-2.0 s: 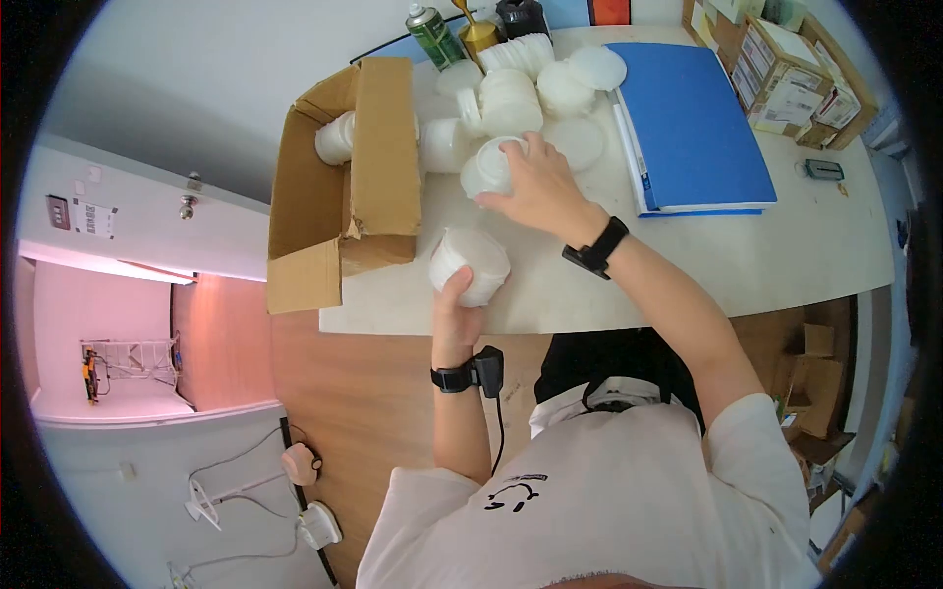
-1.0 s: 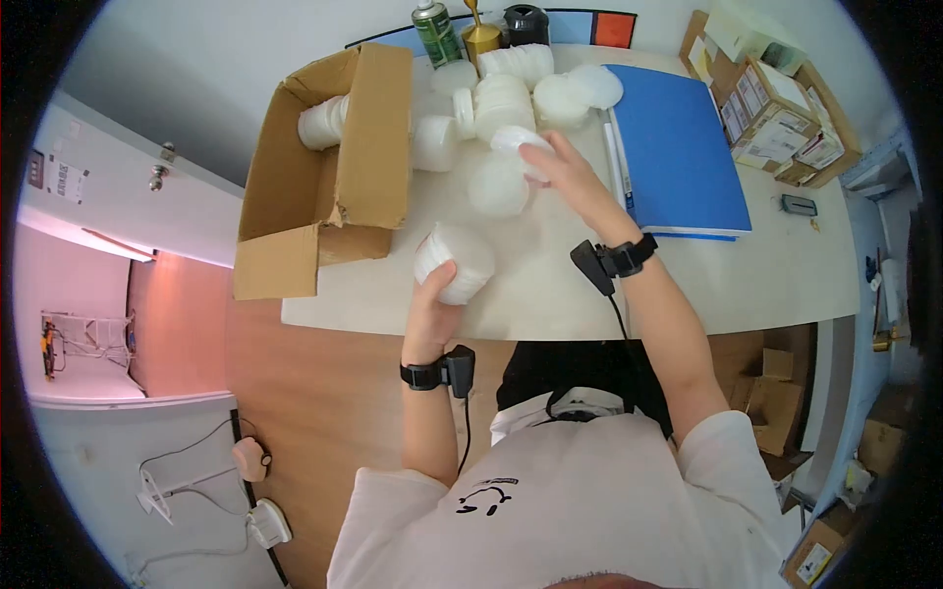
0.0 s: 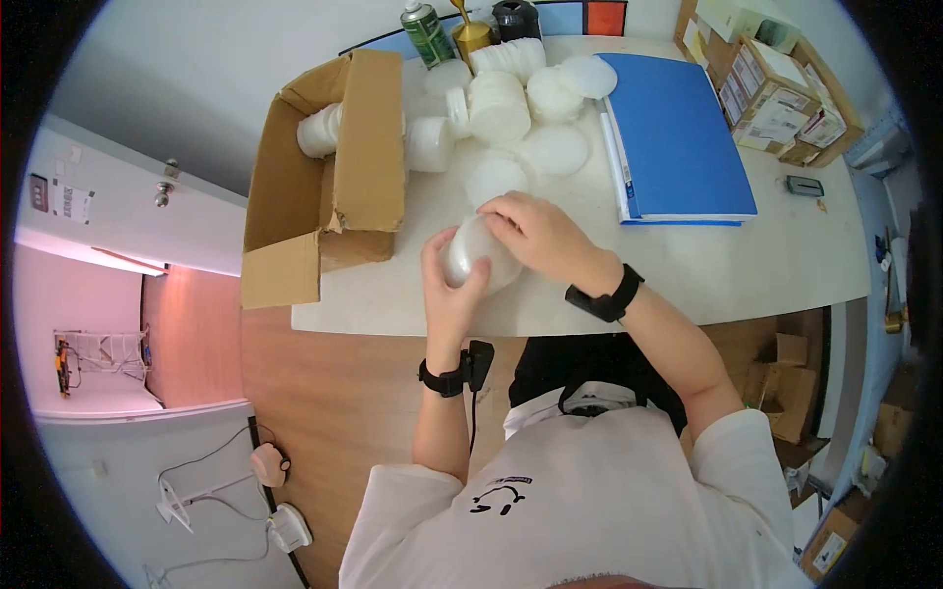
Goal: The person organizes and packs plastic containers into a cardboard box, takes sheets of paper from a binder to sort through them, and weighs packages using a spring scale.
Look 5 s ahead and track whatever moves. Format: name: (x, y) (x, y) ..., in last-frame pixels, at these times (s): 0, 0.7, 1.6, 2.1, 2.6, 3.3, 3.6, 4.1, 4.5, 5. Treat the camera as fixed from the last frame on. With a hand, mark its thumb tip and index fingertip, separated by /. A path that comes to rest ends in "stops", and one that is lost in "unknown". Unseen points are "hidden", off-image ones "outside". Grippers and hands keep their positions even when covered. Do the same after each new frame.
stack of white plastic lids: (480, 255) (458, 245) (485, 254) (460, 259) (454, 240) (492, 238) (485, 234) (473, 230) (483, 230) (497, 224)
translucent plastic lid: (495, 177) (495, 177) (495, 177) (484, 179) (494, 200) (499, 235) hidden hidden hidden hidden
translucent plastic lid: (557, 150) (557, 150) (557, 150) (557, 150) (557, 150) (557, 150) (554, 155) (511, 208) (495, 226) hidden
left hand: (480, 261)/(455, 229) (444, 255)/(424, 224) (537, 292)/(471, 237) (439, 261)/(418, 243) (437, 245)/(424, 222) (509, 257)/(460, 206) (488, 246)/(451, 208) (485, 243)/(444, 208) (511, 277)/(449, 207) (516, 266)/(471, 193)
right hand: (496, 220)/(491, 202) (515, 187)/(509, 174) (493, 306)/(515, 246) (481, 210)/(488, 167) (498, 243)/(504, 186) (517, 275)/(517, 225) (531, 196)/(544, 150) (517, 243)/(521, 192) (509, 272)/(496, 220) (526, 212)/(508, 166)

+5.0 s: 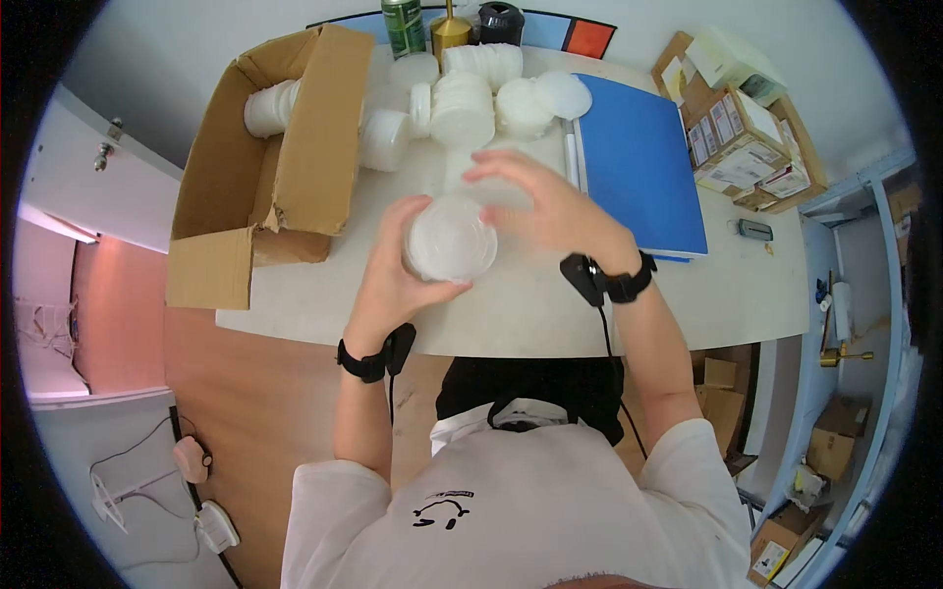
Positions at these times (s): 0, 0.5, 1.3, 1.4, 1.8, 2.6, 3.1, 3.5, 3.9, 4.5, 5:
stack of white plastic lids: (449, 240) (443, 243) (459, 233) (462, 237) (466, 250) (246, 109) (281, 143) (281, 146) (272, 153) stops
translucent plastic lid: (563, 94) (560, 87) (464, 224) hidden hidden hidden hidden hidden hidden hidden hidden
stack of translucent plastic lids: (385, 140) (385, 140) (385, 140) (385, 140) (385, 140) (385, 140) (385, 140) (385, 140) (385, 140) (385, 140) (416, 171)
left hand: (464, 286)/(425, 203) (456, 287)/(407, 208) (474, 280)/(430, 198) (479, 282)/(442, 199) (488, 285)/(446, 209) (251, 134)/(251, 70) (285, 179)/(294, 115) (285, 182)/(294, 118) (285, 169)/(296, 113) (291, 167)/(290, 118) (295, 161)/(290, 118)
right hand: (485, 232)/(472, 180) (547, 112)/(567, 71) (472, 293)/(469, 224) (474, 294)/(474, 225) (485, 303)/(486, 230) (438, 286)/(430, 261) (449, 271)/(436, 254) (450, 264)/(438, 250) (450, 262)/(439, 250) (372, 172)/(378, 104) (402, 204)/(402, 133)

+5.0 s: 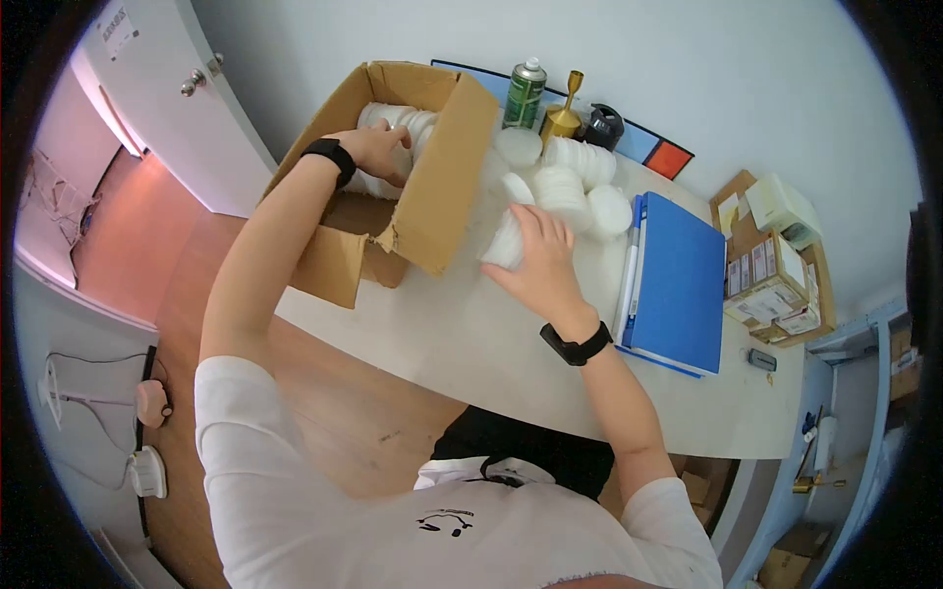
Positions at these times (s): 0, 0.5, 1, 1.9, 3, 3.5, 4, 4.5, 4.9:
stack of white plastic lids: (377, 175) (372, 174) (365, 174) (386, 176) (374, 182) (373, 178) (377, 181) (392, 195) (394, 205)
open cardboard box: (383, 174) (383, 174) (383, 174) (383, 174) (383, 174) (383, 174) (383, 174) (386, 183) (384, 201)
stack of translucent plastic lids: (508, 240) (522, 265) stops
small stack of clear lids: hidden (483, 218) (472, 215) (464, 182) (391, 159) (396, 163) hidden hidden hidden
left hand: (398, 187)/(404, 143) (399, 174)/(402, 150) (400, 166)/(398, 147) (394, 167)/(403, 139) (386, 185)/(394, 149) (384, 184)/(400, 154) (392, 195)/(414, 154) (401, 205)/(422, 158) (411, 226)/(426, 164)
right hand: (492, 266)/(516, 206) (516, 297)/(540, 255) (461, 258)/(466, 236) (465, 237)/(437, 137) (402, 168)/(410, 148) (405, 189)/(401, 152) (409, 179)/(409, 168) (412, 246)/(427, 232) (429, 277)/(433, 256)

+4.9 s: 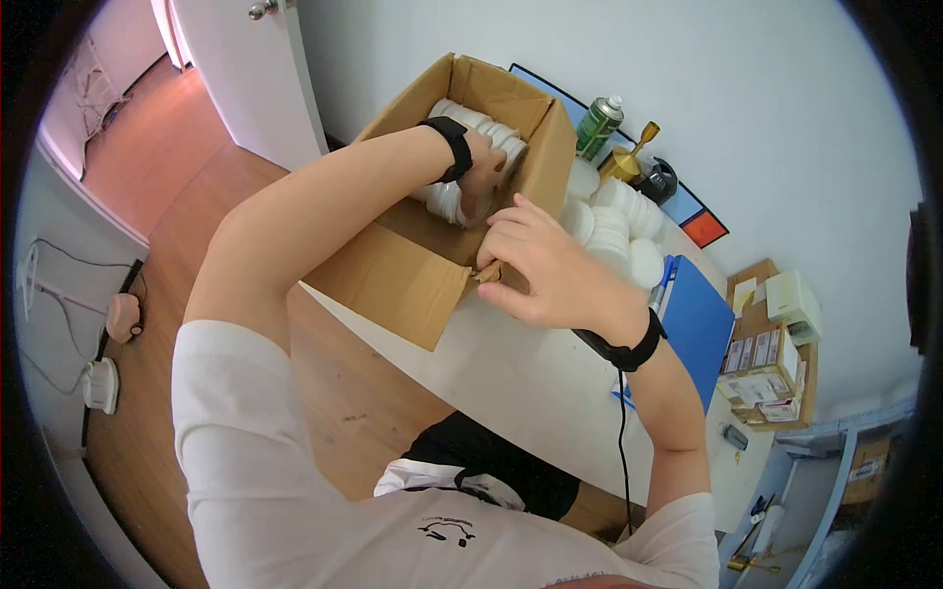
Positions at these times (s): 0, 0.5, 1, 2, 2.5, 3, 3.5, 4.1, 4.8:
stack of white plastic lids: (448, 199) (456, 198) (466, 205) (444, 197) (453, 199) stops
stack of translucent plastic lids: (558, 292) (558, 292) (558, 292) (563, 297) (583, 323) (580, 328) (581, 337) (560, 363) (494, 190)
left hand: (462, 226)/(490, 167) (454, 224)/(496, 155) (419, 214)/(494, 189) (456, 220)/(500, 178) (505, 389)/(537, 353) (538, 394)/(564, 326) (561, 362)/(573, 299) (518, 405)/(584, 339) (470, 221)/(511, 166)
right hand: (487, 290)/(497, 269) (497, 301)/(499, 262) (611, 350)/(613, 331) (550, 327)/(584, 290) (570, 349)/(601, 310) (634, 361)/(626, 340) (558, 354)/(588, 319) (538, 445)/(598, 344) (549, 423)/(570, 393)

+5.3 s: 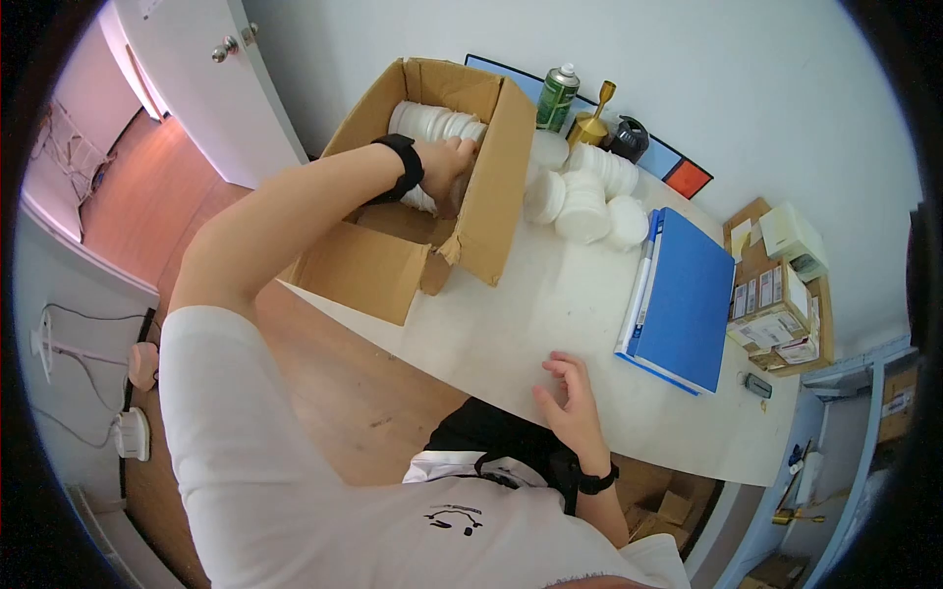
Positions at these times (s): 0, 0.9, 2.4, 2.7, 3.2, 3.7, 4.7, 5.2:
stack of white plastic lids: (420, 196) (436, 189) (411, 165) stops
small stack of white plastic lids: hidden hidden hidden (531, 175) (534, 185) (553, 296) (520, 285) (627, 236)
short stack of wide plastic lids: (544, 197) (544, 197) (593, 203) (624, 218) (656, 245) (656, 245) (617, 257) (746, 255)
left hand: (440, 218)/(477, 151) (410, 206)/(450, 154) (508, 352)/(539, 329) (475, 323)/(506, 294) (508, 388)/(532, 358) (513, 346)/(500, 275) (538, 294)/(499, 261) (631, 230)/(614, 211)
right hand: (539, 390)/(548, 364) (541, 395)/(548, 377) (514, 223)/(519, 196) (539, 211)/(542, 200) (506, 216)/(508, 198) (539, 340)/(560, 314) (585, 257)/(600, 243) (720, 243)/(712, 215)

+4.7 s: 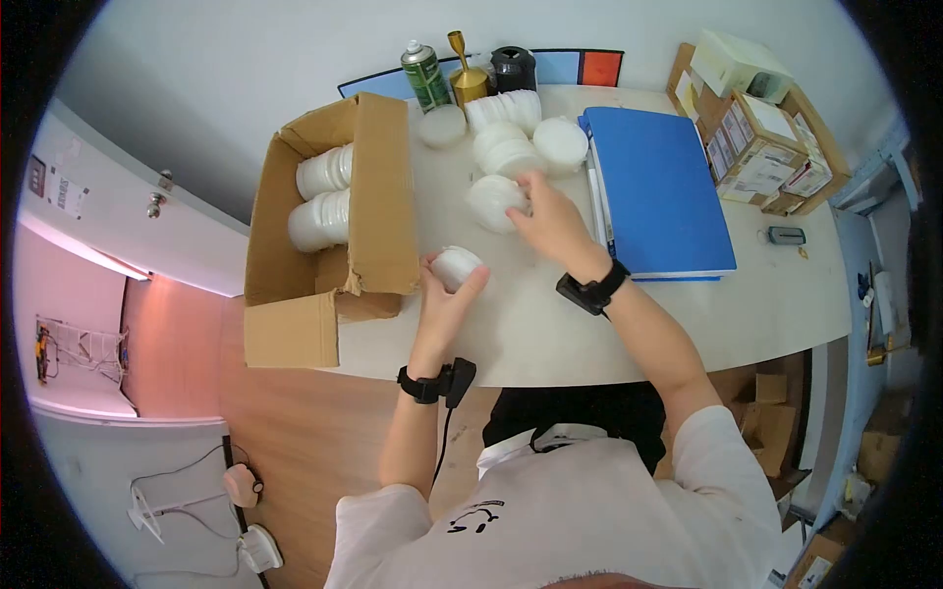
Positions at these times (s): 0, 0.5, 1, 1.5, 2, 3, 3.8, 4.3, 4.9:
small stack of white plastic lids: (457, 269) (506, 174) (553, 121) (531, 128) (543, 131) (460, 199) (474, 206) (465, 224) (457, 216)
short stack of wide plastic lids: (497, 203) (580, 124) (603, 99) (580, 74) (595, 76) (458, 204) (473, 204) hidden hidden
few translucent plastic lids: (560, 143) hidden hidden hidden hidden (556, 140) (543, 177) (496, 198) (486, 210)
left hand: (478, 268)/(440, 254) (507, 166)/(495, 153) (565, 150)/(535, 78) (589, 186)/(549, 77) (600, 184)/(546, 80) (486, 198)/(448, 177) (499, 220)/(474, 179) (462, 215)/(472, 181) (434, 190)/(471, 175)
right hand: (511, 207)/(522, 185) (602, 120)/(585, 95) (607, 102)/(591, 74) (593, 109)/(574, 87) (607, 122)/(564, 77) (494, 186)/(521, 144) (528, 199)/(536, 134) (489, 225)/(478, 163) (480, 239)/(464, 177)

